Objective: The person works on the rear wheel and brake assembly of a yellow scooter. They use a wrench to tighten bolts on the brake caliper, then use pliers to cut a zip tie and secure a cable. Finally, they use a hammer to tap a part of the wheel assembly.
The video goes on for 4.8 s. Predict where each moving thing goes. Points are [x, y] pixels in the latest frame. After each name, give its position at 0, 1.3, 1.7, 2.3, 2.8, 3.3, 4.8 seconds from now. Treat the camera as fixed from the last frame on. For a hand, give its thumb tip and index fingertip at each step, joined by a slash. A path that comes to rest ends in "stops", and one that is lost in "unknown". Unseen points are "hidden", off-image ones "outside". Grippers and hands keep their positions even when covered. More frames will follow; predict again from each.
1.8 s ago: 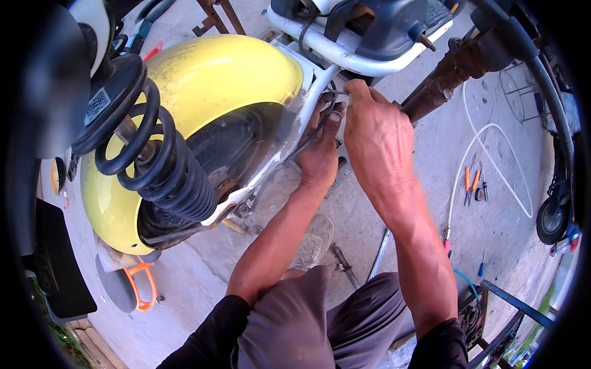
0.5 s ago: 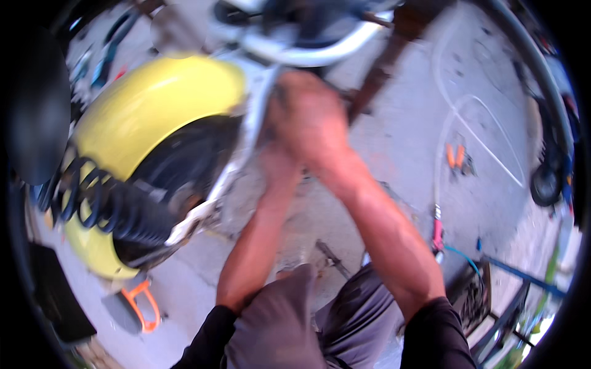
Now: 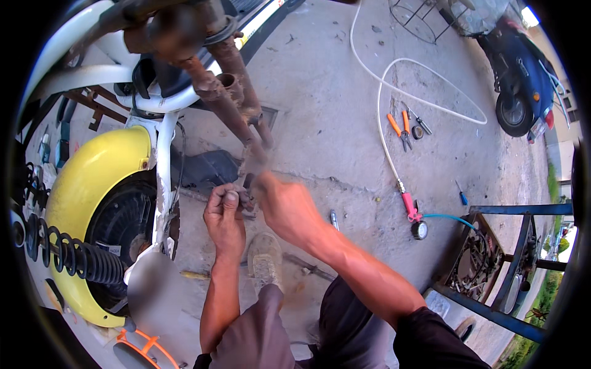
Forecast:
short black cable piece: [246, 190] [318, 230] [318, 234] hidden hidden hidden [324, 209]
left hand: [230, 192]/[237, 190] [301, 220]/[306, 219] [310, 233]/[314, 231] [251, 216]/[258, 209] [239, 182]/[248, 179] [235, 167]/[241, 163] [322, 208]/[318, 201]
right hand: [263, 197]/[265, 188] [334, 238]/[331, 239] [331, 236]/[329, 236] [275, 231]/[275, 225] [274, 221]/[275, 219] [264, 222]/[268, 218] [345, 215]/[341, 207]

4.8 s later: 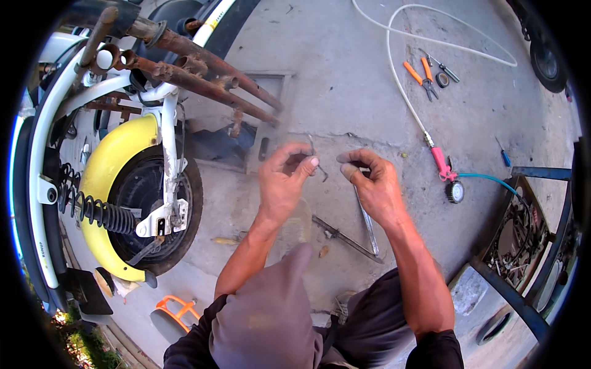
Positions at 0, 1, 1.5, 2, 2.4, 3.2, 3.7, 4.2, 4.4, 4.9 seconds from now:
short black cable piece: [317, 161] [320, 186] [301, 185] [284, 185] [298, 176] [301, 174] [302, 177] [296, 191] [296, 199] [298, 195]
left hand: [314, 161]/[310, 153] [312, 171]/[312, 161] [285, 183]/[286, 178] [277, 183]/[283, 182] [290, 176]/[293, 174] [293, 176]/[295, 172] [300, 186]/[299, 182] [300, 187]/[300, 187] [302, 189]/[302, 189] [301, 187]/[301, 183]
right hand: [345, 168]/[342, 159] [326, 164]/[322, 169] [309, 186]/[301, 175] [298, 189]/[296, 181] [311, 180]/[304, 171] [313, 166]/[308, 166] [319, 160]/[311, 164] stops

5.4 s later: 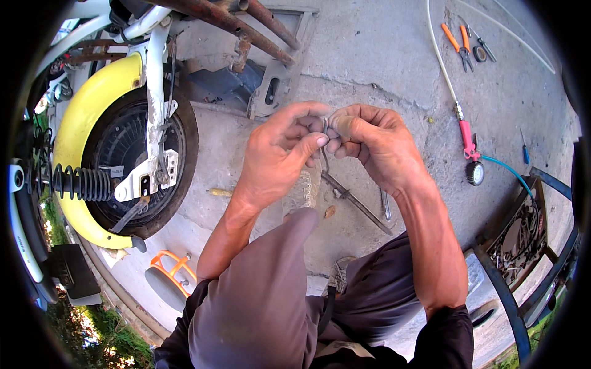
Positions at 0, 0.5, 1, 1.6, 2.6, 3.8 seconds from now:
orange-handled wire stripper: [461, 48] [461, 48] [461, 48] [462, 63] [343, 123] [336, 134]
short black cable piece: [323, 148] [337, 144] [310, 142] hidden [306, 115] [298, 125]
left hand: [326, 137]/[326, 114] [319, 137]/[316, 121] [312, 149]/[306, 140] [288, 143]/[286, 137] [306, 118]/[306, 112] [311, 129]/[306, 119]
right hand: [339, 120]/[332, 124] [338, 124]/[332, 126] [457, 68]/[458, 66] [461, 71]/[463, 69] [354, 147]/[355, 101] [347, 154]/[349, 121]

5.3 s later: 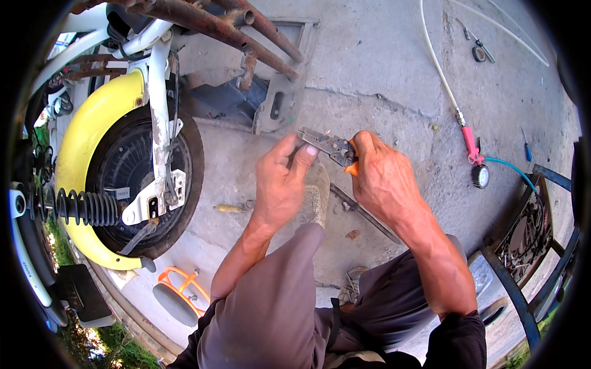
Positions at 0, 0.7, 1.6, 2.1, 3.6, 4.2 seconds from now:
orange-handled wire stripper: [340, 151] [387, 124] [384, 125] [375, 132] [379, 129] [381, 139]
short black cable piece: [301, 143] [300, 155] [332, 156] [338, 174] [358, 182] [330, 187]
thin red wire: hidden [306, 144] [344, 145] hidden hidden hidden
left hand: [317, 145]/[318, 143] [324, 153]/[309, 166] [340, 160]/[337, 159] [334, 151]/[336, 152] [321, 147]/[330, 146] [342, 156]/[345, 145]
right hand: [356, 165]/[361, 150] [370, 139]/[376, 136] [352, 151]/[352, 136] [349, 159]/[353, 148] [350, 154]/[352, 146] [350, 152]/[353, 152]

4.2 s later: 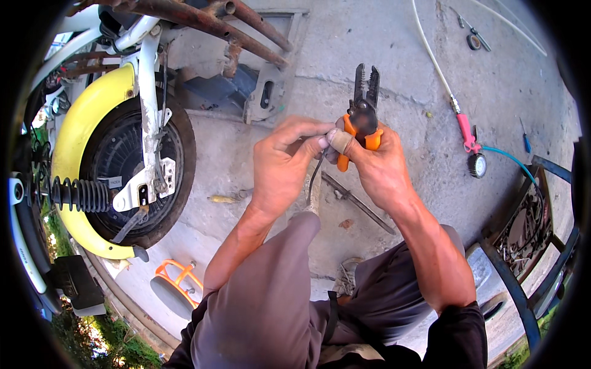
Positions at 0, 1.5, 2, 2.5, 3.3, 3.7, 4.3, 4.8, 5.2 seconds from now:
orange-handled wire stripper: [362, 118] [342, 141] [342, 142] [339, 148] [474, 131] [424, 89] stops
short black cable piece: [315, 171] [310, 153] [311, 153] [317, 145] [463, 94] [451, 81] [431, 61] stops
thin red wire: hidden hidden hidden hidden [247, 145] [279, 138] [244, 111] [182, 68] [206, 79]
left hand: [326, 139]/[330, 128] [289, 125]/[288, 121] [288, 127]/[287, 122] [280, 118]/[281, 116] [231, 138]/[235, 137] [263, 126]/[272, 125] [190, 125]/[196, 115] [174, 90]/[187, 73] [187, 112]/[196, 98]
right hand: [334, 136]/[338, 136] [350, 152]/[347, 134] [348, 154]/[348, 139] [344, 164]/[351, 147] [465, 134]/[473, 127] [338, 146]/[336, 112] [259, 115]/[253, 108] [202, 69]/[192, 60] [210, 83]/[214, 77]

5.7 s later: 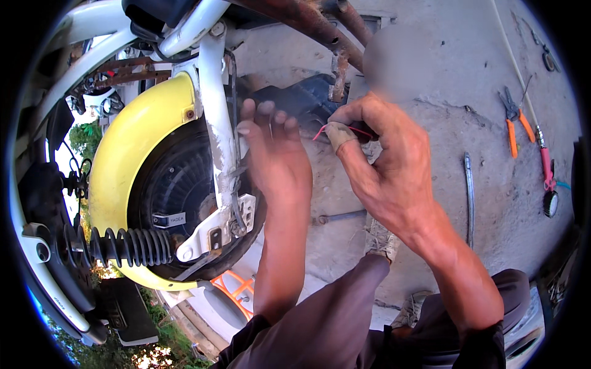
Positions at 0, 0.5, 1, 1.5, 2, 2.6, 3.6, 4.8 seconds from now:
thin red wire: [332, 125] [248, 91] [229, 61] [232, 58] [238, 59] [245, 60] [245, 60] hidden
left hand: [235, 127]/[251, 101] [249, 105]/[266, 81] [273, 82]/[262, 66] [268, 80]/[274, 56] [248, 76]/[254, 51] [278, 79]/[283, 61] [254, 83]/[258, 79] [263, 98]/[282, 82]
right hand: [344, 136]/[348, 123] [276, 97]/[259, 77] [256, 64]/[241, 47] [253, 69]/[239, 58] [259, 60]/[245, 54] [275, 57]/[258, 50] [266, 71]/[260, 65] [270, 73]/[268, 66]

